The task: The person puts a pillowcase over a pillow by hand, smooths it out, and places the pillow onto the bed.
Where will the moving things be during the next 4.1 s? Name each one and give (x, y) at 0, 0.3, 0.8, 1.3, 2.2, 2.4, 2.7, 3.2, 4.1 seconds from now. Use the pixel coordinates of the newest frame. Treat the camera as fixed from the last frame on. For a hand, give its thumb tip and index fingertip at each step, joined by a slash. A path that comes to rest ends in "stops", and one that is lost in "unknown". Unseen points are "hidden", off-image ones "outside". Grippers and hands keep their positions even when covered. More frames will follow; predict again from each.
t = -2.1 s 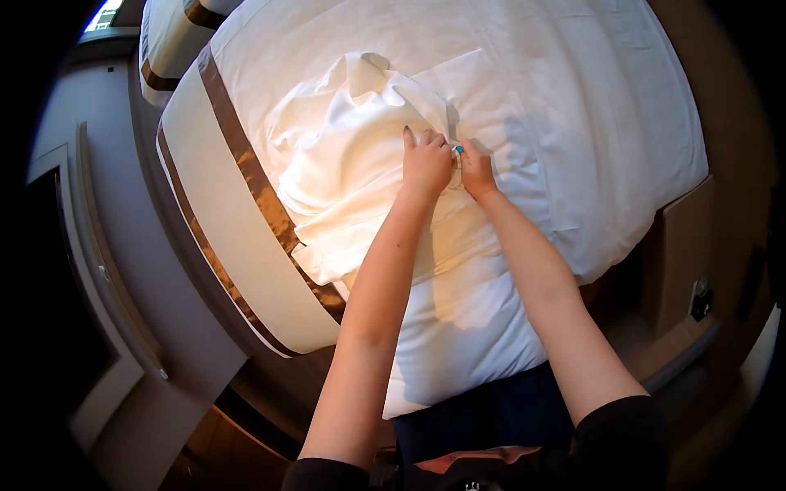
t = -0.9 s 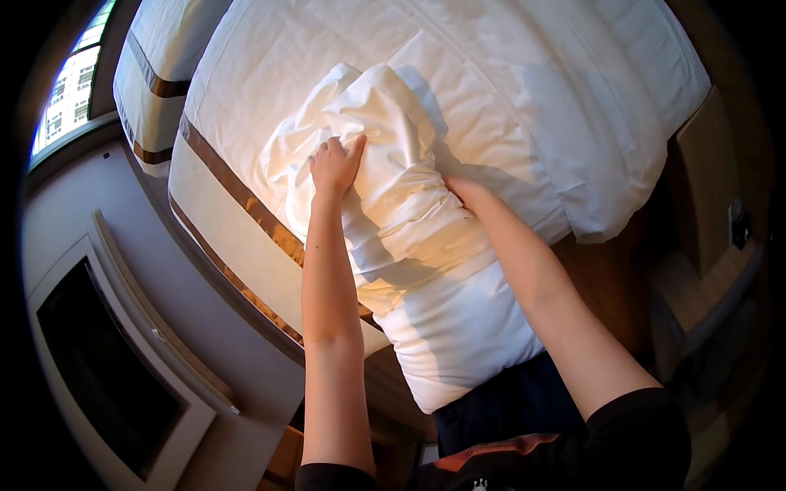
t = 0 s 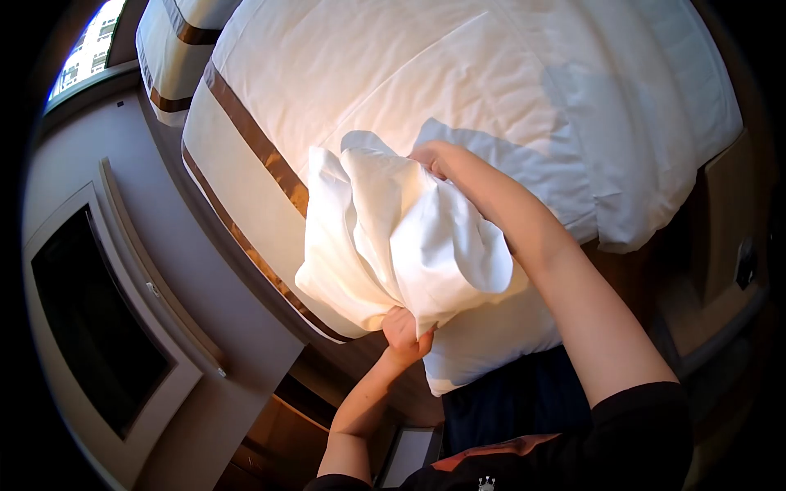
white pillowcase: (395, 233) (400, 236) (398, 169) (379, 188) (357, 209) (359, 223) (389, 217) (386, 212) (414, 189)
white pillow: (497, 319) (495, 332) (473, 301) (451, 313) (444, 324) (443, 335) (468, 331) (478, 320) (506, 312)
left hand: (429, 320)/(430, 317) (404, 335)/(403, 333) (338, 235)/(330, 226) (353, 239)/(363, 222) (390, 243)/(372, 236) (381, 245)/(370, 246) (416, 275)/(410, 269) (381, 288)/(372, 274) (362, 214)/(330, 222)
right hand: (401, 168)/(402, 174) (450, 201)/(449, 196) (522, 131)/(522, 118) (365, 258)/(338, 259) (402, 233)/(392, 222) (394, 274)/(381, 268) (425, 292)/(419, 292) (469, 203)/(441, 200) (540, 240)/(526, 210)

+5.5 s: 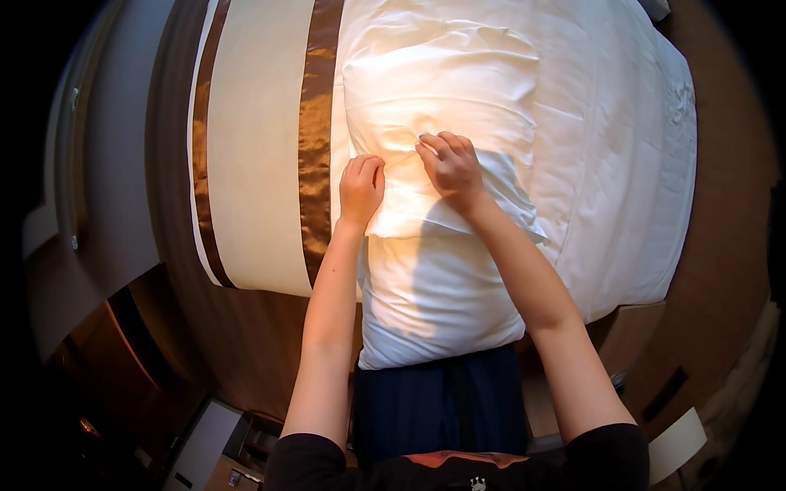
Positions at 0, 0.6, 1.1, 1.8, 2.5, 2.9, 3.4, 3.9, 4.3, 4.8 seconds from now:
white pillowcase: (442, 123) (423, 126) (419, 142) (444, 129) (482, 132) (492, 127) (466, 128) (487, 138) stops
white pillow: (432, 288) (418, 291) (422, 293) (461, 286) (493, 292) (506, 291) (482, 299) (483, 302) (481, 302) (472, 296)
left hand: (381, 168)/(381, 163) (368, 163)/(369, 154) (370, 179)/(365, 190) (465, 180)/(466, 157) (493, 192)/(485, 196) (526, 200)/(539, 178) (527, 188)/(530, 177) (531, 183)/(517, 181) (525, 175)/(520, 172) (441, 174)/(449, 151)
right hand: (427, 155)/(420, 148) (422, 179)/(412, 172) (418, 183)/(415, 177) (501, 157)/(500, 149) (523, 171)/(524, 165) (524, 176)/(525, 172) (530, 191)/(524, 189) (515, 220)/(505, 228) (515, 232)/(510, 239) (485, 183)/(494, 163)

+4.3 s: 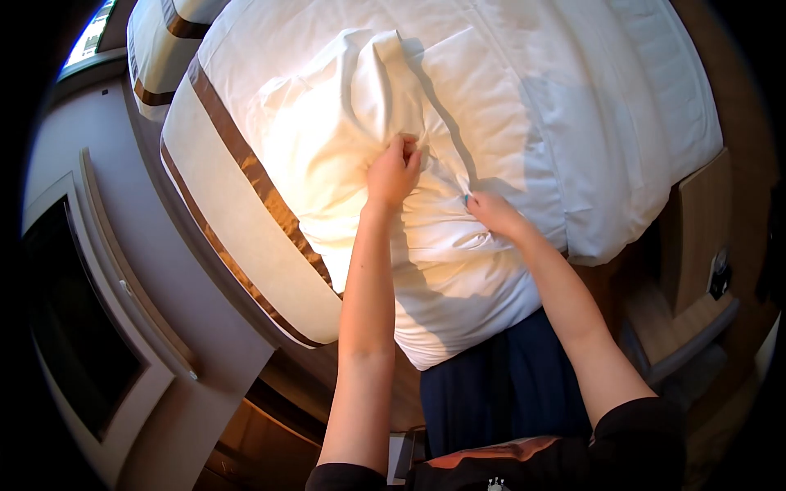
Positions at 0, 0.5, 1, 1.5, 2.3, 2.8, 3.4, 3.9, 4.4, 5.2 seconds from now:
white pillowcase: (362, 147) (345, 166) (332, 193) (322, 200) (304, 223) (308, 228) (305, 236) (300, 239) (308, 230) (321, 223)
white pillow: (454, 295) (417, 304) (409, 311) (399, 311) (386, 324) (387, 325) (386, 328) (383, 331) (384, 324) (394, 317)
left hand: (419, 153)/(417, 152) (339, 217)/(327, 201) (307, 213)/(301, 211) (329, 239)/(313, 231) (331, 254)/(332, 253) (321, 255)/(315, 255) (315, 255)/(312, 259) (305, 249)/(299, 251) (307, 250)/(307, 246) (335, 256)/(325, 255)
right hand: (468, 201)/(473, 207) (370, 203)/(358, 185) (335, 191)/(335, 193) (344, 214)/(336, 212) (316, 249)/(305, 248) (324, 236)/(321, 239) (315, 239)/(317, 242) (310, 251)/(303, 251) (319, 252)/(323, 250) (344, 202)/(337, 202)

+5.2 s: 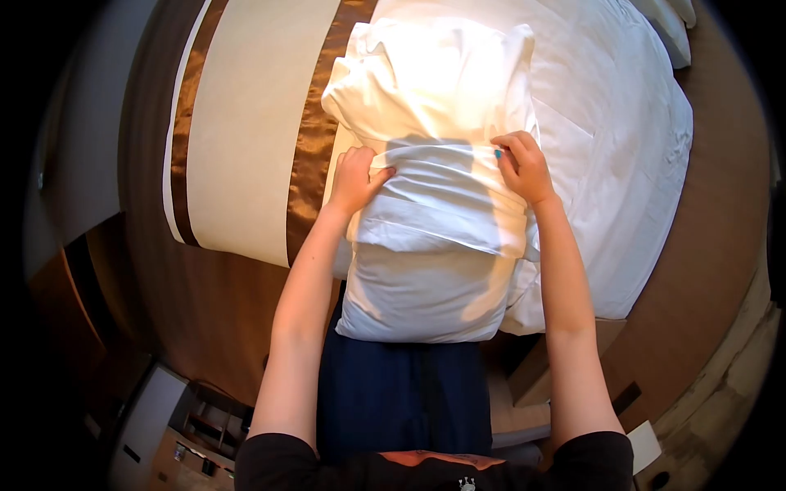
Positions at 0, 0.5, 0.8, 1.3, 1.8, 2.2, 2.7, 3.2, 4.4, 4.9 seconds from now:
white pillowcase: (436, 135) (449, 129) (458, 129) (475, 137) (483, 134) (475, 135) (499, 130) (480, 130) (441, 127) (448, 125)
white pillow: (427, 282) (463, 286) (476, 288) (476, 292) (472, 294) (472, 290) (478, 286) (432, 281) stops
left hand: (393, 172)/(376, 160) (511, 163)/(513, 138) (515, 163)/(519, 149) (523, 189)/(532, 174) (525, 209)/(505, 202) (529, 162)/(519, 148) (518, 154)/(514, 150) (401, 109)/(395, 108) (363, 161)/(370, 162) (387, 138)/(390, 125)
right hand: (502, 151)/(498, 145) (528, 149)/(530, 143) (531, 151)/(531, 145) (532, 193)/(532, 176) (528, 189)/(531, 172) (524, 201)/(524, 198) (543, 192)/(547, 178) (429, 140)/(437, 137) (442, 155)/(441, 152) (442, 143)/(443, 142)

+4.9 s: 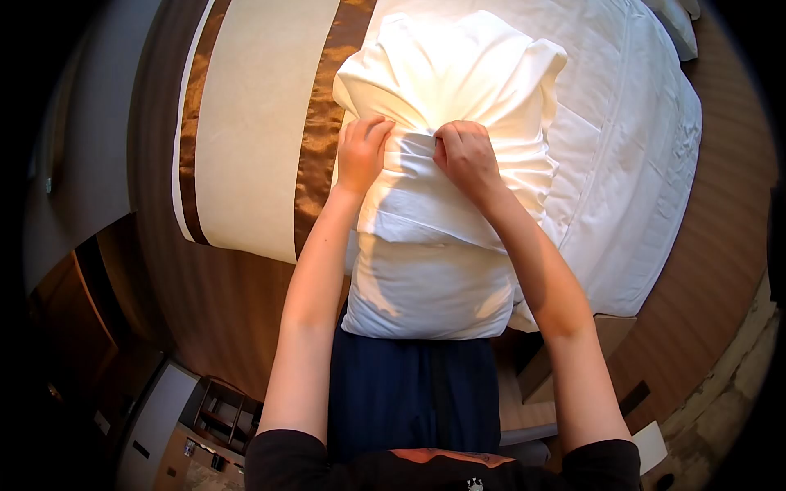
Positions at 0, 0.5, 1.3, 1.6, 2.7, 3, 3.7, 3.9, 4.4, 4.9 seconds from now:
white pillowcase: (448, 120) (452, 122) (460, 124) (458, 116) (476, 129) (477, 128) (488, 137) (487, 140) (465, 132) (469, 132)
white pillow: (430, 280) (432, 282) (444, 279) (454, 279) (476, 287) (475, 287) (461, 281) (458, 283) (443, 283) (444, 285)
left hand: (388, 135)/(390, 122) (390, 138)/(392, 134) (418, 142)/(408, 138) (500, 154)/(502, 135) (532, 186)/(516, 183) (529, 183)/(523, 177) (436, 114)/(430, 116) (409, 103)/(403, 106) (413, 124)/(398, 139) (425, 146)/(421, 126)
right hand: (442, 139)/(442, 138) (440, 153)/(442, 150) (530, 147)/(526, 137) (534, 144)/(533, 135) (537, 182)/(537, 166) (536, 171)/(534, 164) (548, 180)/(545, 174) (525, 166)/(525, 151) (488, 148)/(485, 130) (480, 150)/(484, 134)

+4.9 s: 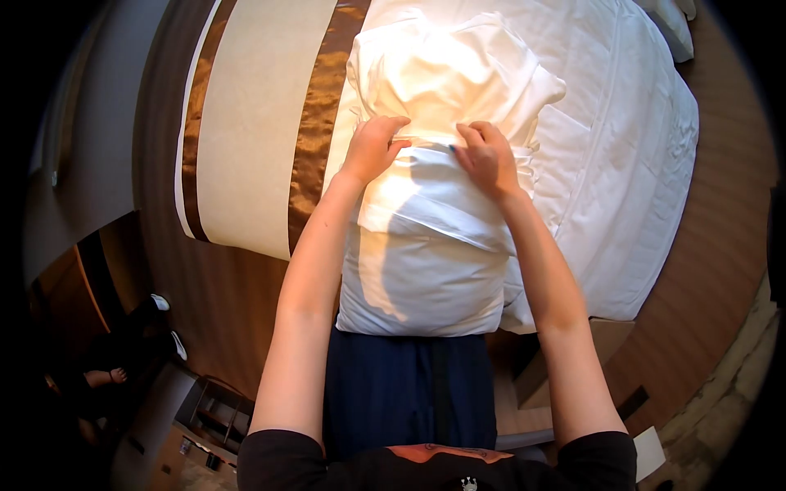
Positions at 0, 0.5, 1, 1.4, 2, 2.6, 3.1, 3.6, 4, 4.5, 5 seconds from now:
white pillowcase: (448, 129) (448, 143) (476, 130) (548, 77) (506, 171) (506, 158) (506, 166) (511, 184) (515, 185) (511, 188) (521, 191)
white pillow: (424, 276) (413, 286) (439, 330) (442, 309) (445, 285) (460, 295) (452, 308) (458, 329) (454, 320) (448, 316) (461, 328)
left hand: (406, 143)/(403, 124) (355, 178)/(360, 184) (460, 220)/(456, 188) (626, 306)/(606, 270) (473, 299)/(479, 295) (451, 203)/(460, 177) (431, 209)/(435, 206) (447, 263)/(444, 258) (434, 239)/(443, 232) (408, 216)/(413, 210) (462, 284)/(455, 269)
right hand: (458, 145)/(462, 130) (395, 257)/(390, 205) (497, 218)/(510, 186) (553, 217)/(549, 192) (517, 271)/(532, 252) (501, 220)/(499, 213) (489, 258)/(492, 249) (512, 254)/(511, 247) (489, 267)/(485, 263) (490, 286)/(493, 271) (506, 248)/(504, 239)

